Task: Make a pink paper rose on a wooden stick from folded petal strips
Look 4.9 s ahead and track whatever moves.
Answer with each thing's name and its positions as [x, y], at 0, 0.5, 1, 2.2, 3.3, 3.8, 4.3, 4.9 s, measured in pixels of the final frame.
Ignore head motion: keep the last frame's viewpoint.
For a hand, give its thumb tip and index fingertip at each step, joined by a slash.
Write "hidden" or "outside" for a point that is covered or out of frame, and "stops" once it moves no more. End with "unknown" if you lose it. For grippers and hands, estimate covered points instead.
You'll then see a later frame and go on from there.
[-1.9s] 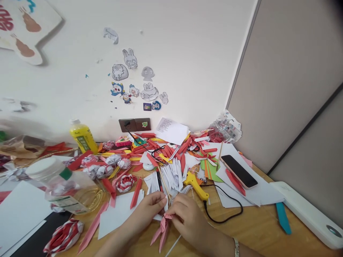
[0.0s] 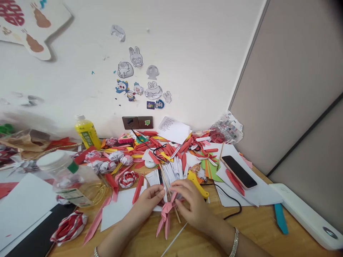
pink paper rose on a wooden stick: [167, 209] [167, 200] [174, 198] [176, 207] [175, 209] [174, 209] [174, 208] [172, 211]
left hand: [169, 189]/[167, 198] [165, 185]/[167, 191] [173, 196]/[172, 193] [175, 206]/[175, 210] [177, 198]/[170, 205] [175, 202]/[173, 204] stops
right hand: [178, 200]/[168, 191] [174, 196]/[173, 196] [175, 197]/[175, 194] [182, 202]/[178, 204] [177, 202]/[180, 202] [177, 206]/[177, 200] [173, 207]/[176, 200] [176, 204]/[177, 205]

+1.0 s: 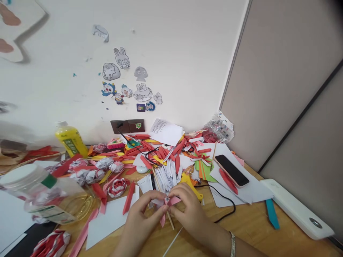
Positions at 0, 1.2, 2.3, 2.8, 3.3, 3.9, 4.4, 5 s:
pink paper rose on a wooden stick: [167, 205] [168, 215] [168, 217] [167, 216] [167, 216] [165, 219] stops
left hand: [166, 203]/[164, 200] [168, 214]/[168, 218] [170, 204]/[163, 213] [168, 208]/[166, 212] [168, 208]/[168, 212] [166, 208]/[166, 214] [166, 213]/[166, 221] [163, 210]/[166, 209]
right hand: [168, 204]/[168, 201] [175, 209]/[170, 212] [171, 209]/[174, 209] [170, 213]/[171, 206] [167, 215]/[170, 206] [170, 211]/[171, 212] [167, 221]/[168, 214] [168, 214]/[166, 215]

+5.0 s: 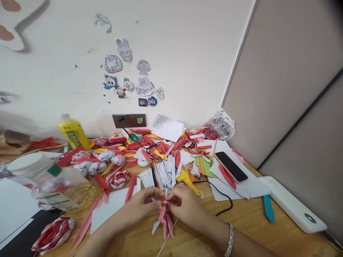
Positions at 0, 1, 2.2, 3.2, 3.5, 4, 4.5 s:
pink paper rose on a wooden stick: [165, 211] [161, 215] [162, 216] [162, 218] [161, 213] [162, 213] [160, 206]
left hand: [164, 201]/[166, 201] [164, 192]/[162, 204] [161, 195]/[160, 204] [162, 189]/[162, 198] [165, 190]/[161, 199] [164, 188]/[159, 198] [159, 183]/[158, 191]
right hand: [168, 205]/[166, 206] [168, 208]/[162, 209] [167, 211]/[160, 214] [166, 213]/[159, 214] [167, 211]/[158, 212] [169, 211]/[158, 211] [171, 207]/[158, 196]

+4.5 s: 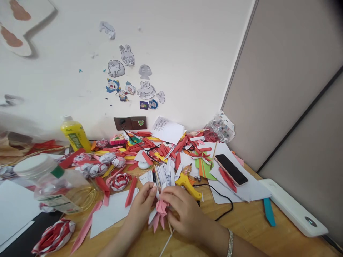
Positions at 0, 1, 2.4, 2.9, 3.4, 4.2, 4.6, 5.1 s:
pink paper rose on a wooden stick: [161, 208] [169, 201] [169, 210] [167, 213] [168, 213] [166, 217] stops
left hand: [160, 185]/[159, 194] [168, 194]/[169, 195] [167, 200]/[166, 208] [165, 206]/[167, 207] [166, 206]/[167, 208] [168, 195]/[161, 201] [167, 196]/[160, 201] [167, 199]/[161, 202]
right hand: [172, 209]/[159, 198] [169, 194]/[170, 194] [169, 202]/[171, 203] [170, 208]/[170, 204] [172, 208]/[169, 204] [170, 207]/[164, 211] [169, 205]/[162, 210] [173, 211]/[160, 210]

